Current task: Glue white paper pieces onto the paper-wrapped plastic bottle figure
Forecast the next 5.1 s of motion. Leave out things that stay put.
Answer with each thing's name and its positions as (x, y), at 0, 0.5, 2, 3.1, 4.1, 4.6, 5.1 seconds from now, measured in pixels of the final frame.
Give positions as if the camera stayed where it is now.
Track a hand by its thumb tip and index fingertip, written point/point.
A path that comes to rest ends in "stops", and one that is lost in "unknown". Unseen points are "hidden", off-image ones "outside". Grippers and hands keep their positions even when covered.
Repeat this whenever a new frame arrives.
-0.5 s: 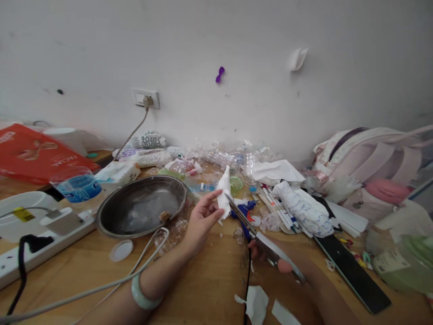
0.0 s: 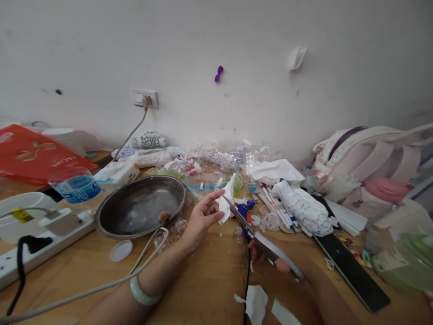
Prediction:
metal scissors: hidden (256, 237) (282, 212) (289, 220) stops
small white paper piece: (225, 203) (224, 205) (238, 224) (233, 219) (238, 222) (240, 226) (238, 222)
left hand: (226, 214)/(223, 192) (224, 214)/(222, 192) (241, 230)/(233, 206) (237, 222)/(235, 222) (233, 216)/(233, 215) (240, 225)/(234, 230) (237, 221)/(233, 225)

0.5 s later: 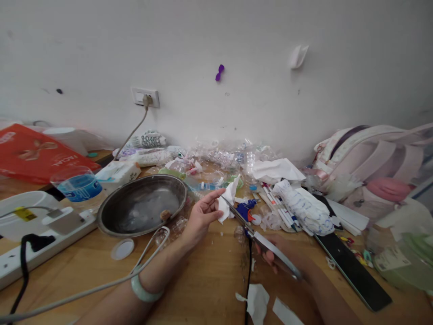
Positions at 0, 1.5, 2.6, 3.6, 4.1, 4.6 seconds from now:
metal scissors: (257, 237) (282, 211) (290, 219) stops
small white paper piece: (225, 204) (239, 224) (234, 218) (239, 221) (240, 225) (239, 221)
left hand: (225, 213)/(223, 191) (242, 229)/(234, 205) (238, 221)/(236, 222) (234, 215)/(234, 214) (241, 224)/(235, 229) (238, 220)/(234, 224)
right hand: (260, 256)/(259, 255) (281, 218)/(284, 224) (242, 218)/(239, 225) (245, 221)/(243, 223) (242, 224)/(242, 228) (241, 220)/(238, 221)

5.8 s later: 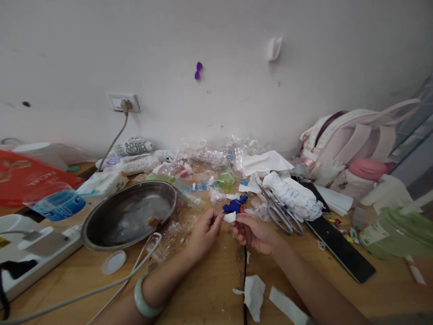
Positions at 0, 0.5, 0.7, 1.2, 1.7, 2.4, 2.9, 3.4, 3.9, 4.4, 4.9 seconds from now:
small white paper piece: (230, 217) (227, 212) (228, 214) (231, 216) (230, 219) (233, 223) (231, 227) (230, 228) (234, 230) (232, 230) (222, 216)
left hand: (226, 215)/(220, 225) (224, 213)/(222, 224) (226, 214)/(224, 227) (230, 217)/(231, 218) (230, 218)/(230, 224) (233, 221)/(230, 228) (232, 219)/(229, 229) (231, 222)/(225, 229) (234, 223)/(229, 242) (233, 226)/(225, 245) (221, 210)/(221, 224)
right hand: (232, 218)/(232, 225) (236, 208)/(238, 220) (230, 216)/(231, 219) (230, 219)/(233, 224) (231, 213)/(232, 221) (233, 218)/(235, 222) (233, 222)/(234, 224) (232, 218)/(234, 225) (234, 217)/(237, 224) (241, 208)/(245, 220) (248, 202)/(247, 210)

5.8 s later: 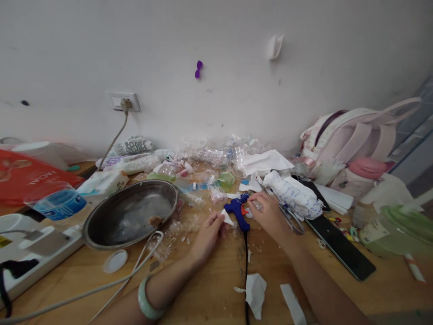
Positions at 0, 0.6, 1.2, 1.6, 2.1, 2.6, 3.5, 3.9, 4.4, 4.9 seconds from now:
small white paper piece: (227, 218) (228, 217) (229, 219) (231, 221) (232, 224) (233, 226) (230, 219) hidden hidden hidden
paper-wrapped bottle figure: (294, 195) (294, 195) (294, 195) (294, 195) (294, 195) (286, 191) (249, 193) (223, 205) (216, 197) (214, 203)
blue hot glue gun: (237, 209) (237, 209) (237, 209) (237, 209) (237, 209) (237, 209) (237, 209) (241, 210) (245, 212) (246, 201)
left hand: (227, 214)/(224, 225) (229, 214)/(227, 222) (228, 213)/(226, 223) (229, 216)/(225, 226) (231, 218)/(228, 228) (233, 218)/(228, 229) (228, 215)/(230, 215) (237, 228)/(232, 210) (220, 212)/(223, 205) (226, 223)/(221, 213)
right hand: (250, 202)/(248, 205) (233, 220)/(235, 227) (285, 181)/(285, 186) (310, 189)/(308, 199) (328, 184)/(322, 188) (289, 198)/(295, 189) (259, 198)/(257, 186) (256, 206)/(241, 202) (240, 216)/(239, 211) (242, 211)/(244, 207)

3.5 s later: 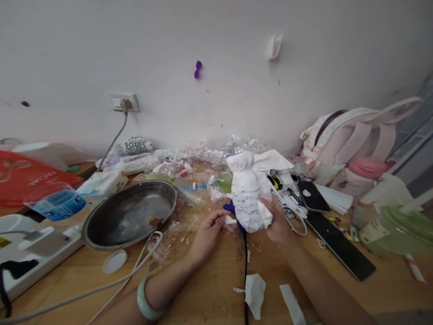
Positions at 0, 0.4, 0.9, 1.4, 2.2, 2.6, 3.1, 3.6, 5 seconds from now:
paper-wrapped bottle figure: (248, 193) (222, 205) (216, 198) (213, 204) (231, 208) (222, 203) stops
blue hot glue gun: (230, 208) (238, 210) (244, 212) (245, 201) (272, 187) (262, 199) (258, 200) (258, 200) (272, 191)
left hand: (228, 216)/(230, 215) (237, 229)/(232, 210) (219, 212)/(222, 205) (225, 224)/(220, 213) (231, 224)/(228, 212) (225, 214)/(221, 205) (226, 215)/(221, 205) (225, 216)/(221, 205) (222, 213)/(219, 203)
right hand: (259, 199)/(257, 186) (255, 206)/(241, 202) (239, 216)/(238, 211) (241, 211)/(244, 207) (268, 193)/(261, 197) (255, 208)/(253, 212) (251, 210)/(252, 214) (251, 210)/(255, 217) (266, 201)/(260, 206)

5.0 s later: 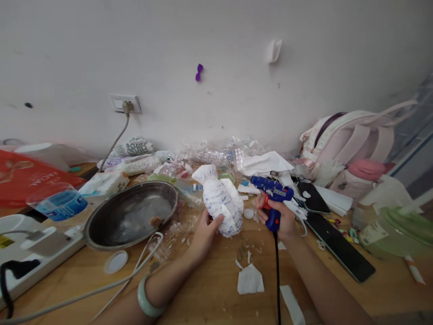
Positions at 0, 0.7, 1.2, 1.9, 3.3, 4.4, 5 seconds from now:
paper-wrapped bottle figure: (221, 201) (222, 204) (223, 204) (229, 207) (233, 201) stops
blue hot glue gun: (272, 192) (250, 205) (255, 200) stops
left hand: (223, 214)/(220, 204) (222, 220)/(223, 207) (223, 220)/(223, 206) (226, 227)/(230, 213) (213, 208)/(209, 206) (213, 208)/(207, 207) (217, 210)/(211, 211)
right hand: (266, 202)/(261, 207) (244, 208)/(246, 205) (263, 194)/(275, 182) (244, 210)/(232, 211) (243, 209)/(238, 201) (239, 211)/(240, 201) (238, 212)/(239, 201)

